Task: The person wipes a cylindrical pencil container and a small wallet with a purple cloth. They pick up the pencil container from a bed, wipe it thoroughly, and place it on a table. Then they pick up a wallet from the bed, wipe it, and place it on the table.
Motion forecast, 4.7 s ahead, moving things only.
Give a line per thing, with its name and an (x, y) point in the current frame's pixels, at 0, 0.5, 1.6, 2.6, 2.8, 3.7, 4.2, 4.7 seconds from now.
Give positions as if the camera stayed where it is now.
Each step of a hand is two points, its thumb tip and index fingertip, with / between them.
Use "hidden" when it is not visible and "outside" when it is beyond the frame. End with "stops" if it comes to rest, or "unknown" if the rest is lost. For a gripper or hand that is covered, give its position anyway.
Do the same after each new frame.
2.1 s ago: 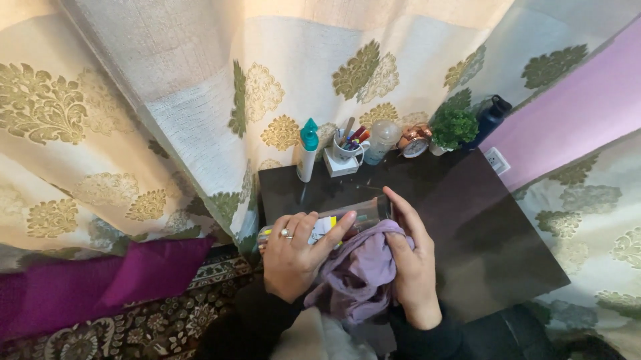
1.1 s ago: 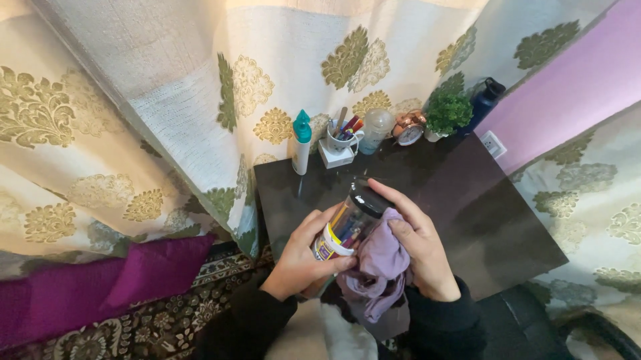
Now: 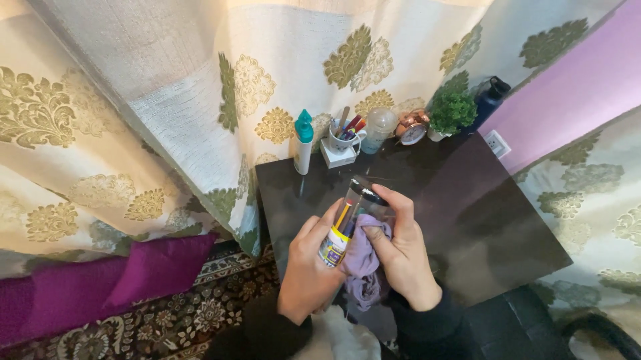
clear cylindrical pencil container with black lid: (343, 230) (330, 227) (306, 202) (279, 194) (297, 215) (286, 186) (306, 201) (269, 186)
purple cloth: (365, 255) (385, 220) (299, 218) (284, 236) (295, 210) (306, 242) (318, 233) (322, 235)
left hand: (357, 245)/(343, 199) (338, 221)/(327, 184) (291, 189)/(305, 189) (261, 181)/(259, 154) (289, 198)/(279, 166) (278, 186)/(257, 152) (294, 195)/(277, 160) (257, 173)/(268, 161)
right hand: (365, 222)/(374, 190) (418, 198)/(421, 187) (307, 221)/(311, 208) (284, 250)/(281, 234) (303, 222)/(304, 209) (310, 257)/(311, 247) (333, 242)/(327, 228) (323, 240)/(329, 236)

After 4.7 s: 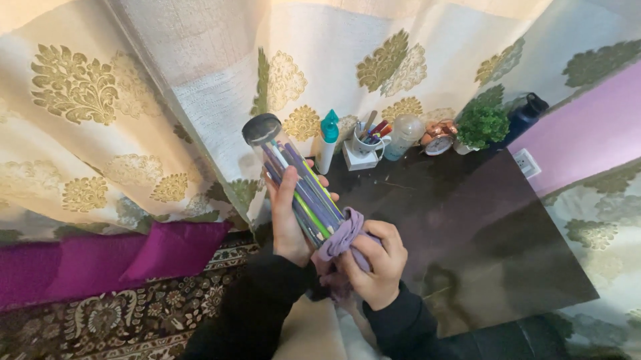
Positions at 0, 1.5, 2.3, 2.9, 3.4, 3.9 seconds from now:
clear cylindrical pencil container with black lid: (295, 185) (339, 193) (322, 211) (321, 236) (312, 212) (331, 240)
purple cloth: (343, 240) (364, 260) (347, 286) (376, 313) (352, 278) (344, 215)
left hand: (286, 171)/(297, 161) (353, 199)/(296, 129) (319, 174)/(294, 153) (290, 184)/(285, 155) (286, 163)/(281, 142) (328, 187)/(330, 167)
right hand: (343, 245)/(349, 241) (350, 247)/(379, 221) (330, 276)/(349, 236) (350, 317)/(308, 282) (371, 242)/(369, 230) (342, 205)/(347, 196)

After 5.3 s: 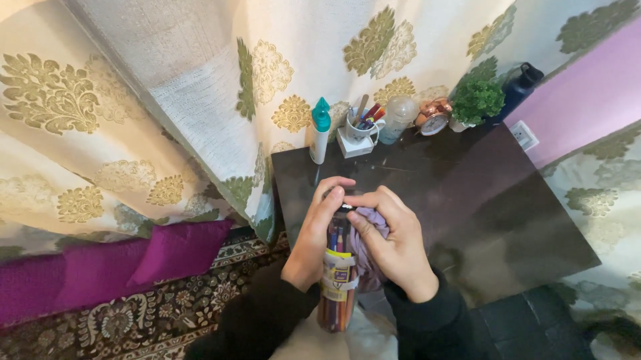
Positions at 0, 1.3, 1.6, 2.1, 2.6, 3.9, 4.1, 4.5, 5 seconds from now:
clear cylindrical pencil container with black lid: (339, 260) (341, 248) (339, 245) (333, 230) (336, 223) (322, 213) (316, 203) (318, 212) (344, 195)
purple cloth: (369, 240) (377, 237) (371, 235) (353, 237) (355, 233) (343, 211) (332, 214) (360, 234) (374, 240)
left hand: (344, 190)/(356, 186) (339, 192)/(342, 183) (338, 190)/(340, 178) (330, 196)/(338, 193) (331, 200)/(340, 203) (302, 190)/(317, 184) (304, 189)/(318, 183) (281, 164)/(310, 164) (309, 170)/(340, 163)
right hand: (349, 213)/(346, 198) (365, 207)/(375, 184) (384, 193)/(377, 187) (364, 209)/(363, 209) (360, 206)/(361, 203) (351, 211)/(353, 194) (333, 229)/(338, 223) (357, 240)/(365, 204) (346, 254)/(386, 216)

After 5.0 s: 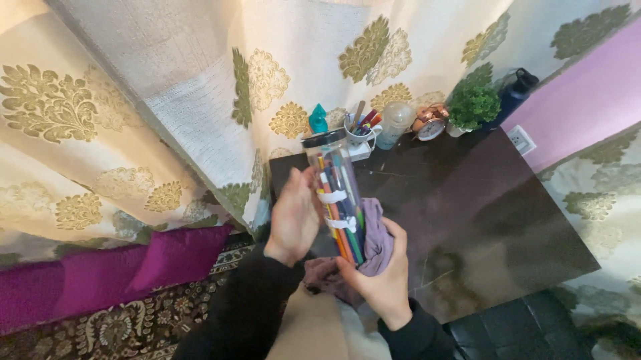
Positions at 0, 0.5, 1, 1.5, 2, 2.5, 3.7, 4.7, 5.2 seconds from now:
clear cylindrical pencil container with black lid: (339, 200) (345, 191) (345, 191) (343, 193) (344, 194) (340, 187) (304, 164) (319, 181) (313, 193)
purple cloth: (369, 245) (378, 238) (375, 243) (373, 244) (372, 245) (355, 207) (311, 205) (340, 217) (339, 258)
left hand: (302, 176)/(333, 168) (357, 225)/(347, 188) (351, 228)/(349, 201) (348, 228)/(349, 201) (344, 227)/(343, 198) (345, 195)/(333, 172) (294, 172)/(296, 150) (315, 197)/(308, 168) (311, 222)/(293, 185)
right hand: (340, 259)/(380, 221) (352, 249)/(390, 223) (353, 254)/(386, 227) (349, 255)/(384, 229) (348, 258)/(383, 234) (351, 201)/(358, 174) (299, 200)/(306, 184) (343, 187)/(347, 167) (331, 194)/(322, 209)

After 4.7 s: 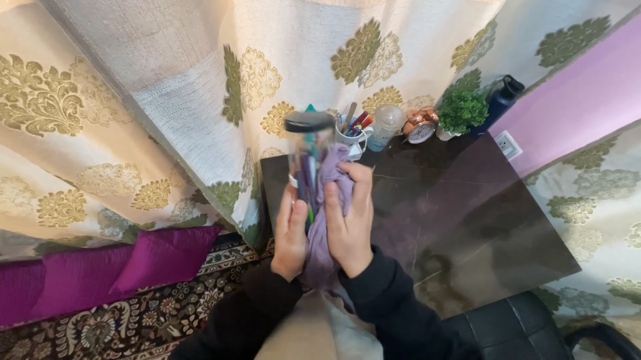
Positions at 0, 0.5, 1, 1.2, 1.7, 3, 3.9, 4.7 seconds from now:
clear cylindrical pencil container with black lid: (309, 180) (303, 192) (283, 183) (273, 171) (290, 165) (331, 148) (325, 138) (323, 145)
purple cloth: (329, 215) (327, 257) (320, 267) (345, 257) (419, 228) (390, 249) stops
left hand: (304, 195)/(298, 167) (300, 221)/(283, 183) (286, 209)/(260, 184) (275, 188)/(257, 162) (297, 181)/(276, 154) (319, 168)/(311, 142) (266, 198)/(274, 200) (267, 203)/(275, 208)
right hand: (332, 186)/(336, 166) (320, 193)/(311, 208) (324, 212)/(300, 219) (362, 212)/(341, 214) (442, 183)/(421, 190) (324, 150)/(327, 112) (326, 139)/(326, 120) (325, 142)/(325, 123)

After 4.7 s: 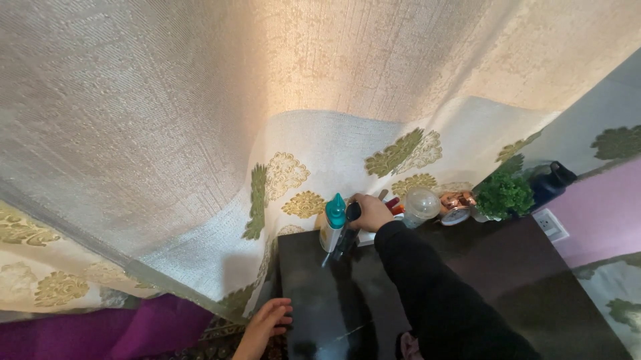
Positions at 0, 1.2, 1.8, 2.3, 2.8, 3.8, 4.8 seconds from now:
left hand: (282, 299)/(291, 301) (271, 296)/(280, 301) (266, 302)/(275, 299) (261, 303)/(271, 299) unknown
right hand: (350, 227)/(351, 205) (327, 217)/(323, 202) (356, 228)/(348, 207) (354, 232)/(344, 206) (352, 232)/(344, 202) (418, 301)/(416, 281) outside

